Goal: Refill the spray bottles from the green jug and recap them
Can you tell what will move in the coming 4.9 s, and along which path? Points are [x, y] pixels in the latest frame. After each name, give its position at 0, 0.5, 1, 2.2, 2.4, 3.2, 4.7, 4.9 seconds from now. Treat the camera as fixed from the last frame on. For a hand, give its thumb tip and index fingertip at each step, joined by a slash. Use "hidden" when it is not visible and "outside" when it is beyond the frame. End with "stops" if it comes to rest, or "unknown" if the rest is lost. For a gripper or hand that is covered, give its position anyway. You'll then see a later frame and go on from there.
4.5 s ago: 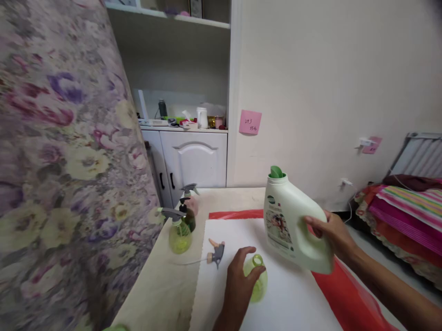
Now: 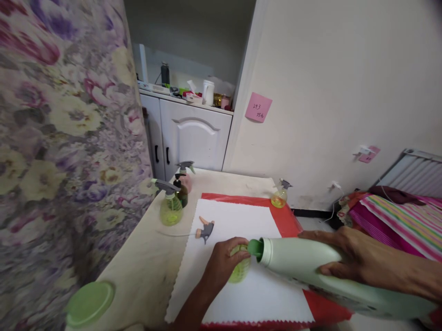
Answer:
pale green detergent jug: hidden [332, 272] [331, 270] [321, 260] stops

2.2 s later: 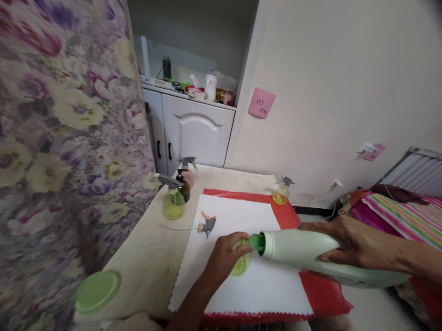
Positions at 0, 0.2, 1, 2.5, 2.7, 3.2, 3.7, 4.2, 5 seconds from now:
right hand: [321, 258]/[302, 234] [321, 258]/[302, 235] [321, 256]/[301, 236] [321, 257]/[296, 225] stops

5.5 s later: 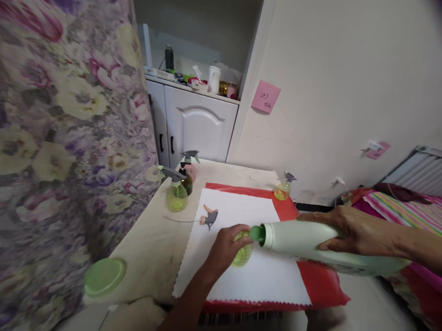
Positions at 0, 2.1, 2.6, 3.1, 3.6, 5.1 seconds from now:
pale green detergent jug: [323, 246] [325, 247] [322, 252] [295, 224] [279, 207] [263, 199]

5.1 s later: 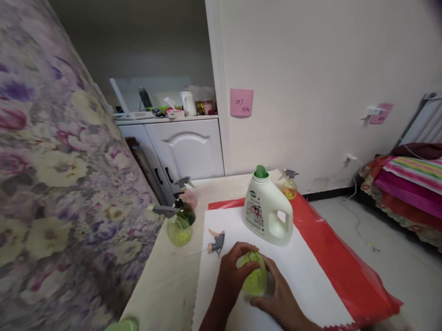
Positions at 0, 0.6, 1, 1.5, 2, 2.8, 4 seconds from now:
translucent yellow-green spray bottle body: [253, 275] [257, 276] [269, 281] stops
grey and peach spray head with tube: [217, 243] [217, 243] [217, 243] [221, 241] [232, 229] [265, 232] [266, 257]
left hand: [256, 265]/[256, 253] [247, 258]/[250, 245] [211, 253]/[217, 243] [213, 253]/[219, 245] [247, 240]/[235, 224] [280, 246]/[265, 230] [279, 265]/[268, 252]
right hand: [257, 300]/[258, 255] [254, 292]/[259, 255] [267, 298]/[271, 261] stops

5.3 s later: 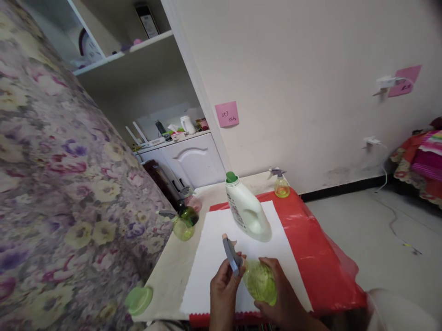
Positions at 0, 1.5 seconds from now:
translucent yellow-green spray bottle body: [260, 281] [264, 298]
right hand: [264, 303]/[260, 261] [265, 271]/[252, 286]

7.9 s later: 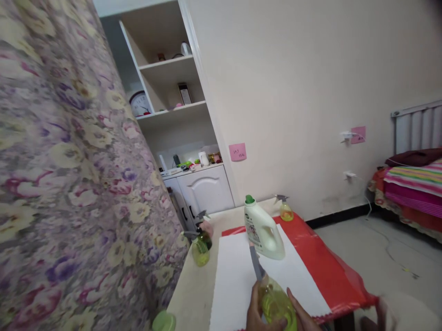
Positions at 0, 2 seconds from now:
translucent yellow-green spray bottle body: [278, 308] [270, 284]
left hand: [285, 321]/[267, 278] [271, 297]/[258, 277]

